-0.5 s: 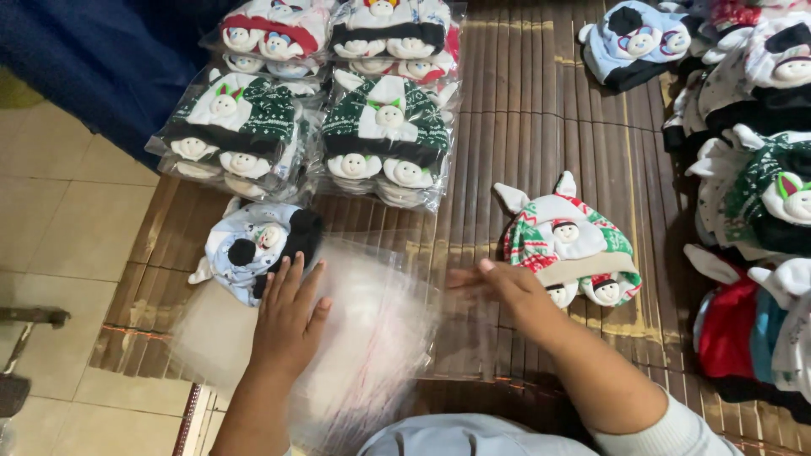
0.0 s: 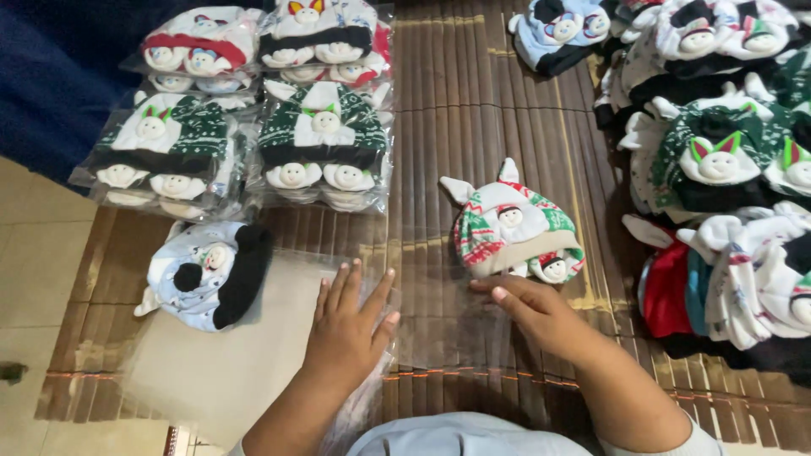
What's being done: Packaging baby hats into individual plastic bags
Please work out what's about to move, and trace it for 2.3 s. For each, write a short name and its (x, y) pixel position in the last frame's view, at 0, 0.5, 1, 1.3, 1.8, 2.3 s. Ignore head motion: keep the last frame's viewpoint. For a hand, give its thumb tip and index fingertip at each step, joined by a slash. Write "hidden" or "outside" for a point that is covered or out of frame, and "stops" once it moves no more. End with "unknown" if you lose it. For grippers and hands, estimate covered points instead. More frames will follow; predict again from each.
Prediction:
red, green and white baby hat set: (514, 232) (512, 227) (528, 227) (557, 222) (557, 220) (547, 208)
clear plastic bag: (446, 308) (456, 325) (474, 307) (477, 273) (457, 257) (459, 254)
left hand: (393, 317)/(386, 274) (425, 321)/(408, 283) (469, 322)/(447, 285) (487, 290)/(464, 250) (482, 274)/(492, 222) (481, 276)/(510, 256)
right hand: (502, 293)/(478, 289) (559, 214)/(586, 229) (553, 228)/(594, 217) (585, 220)/(621, 198) (580, 237)/(611, 190) (541, 261)/(554, 213)

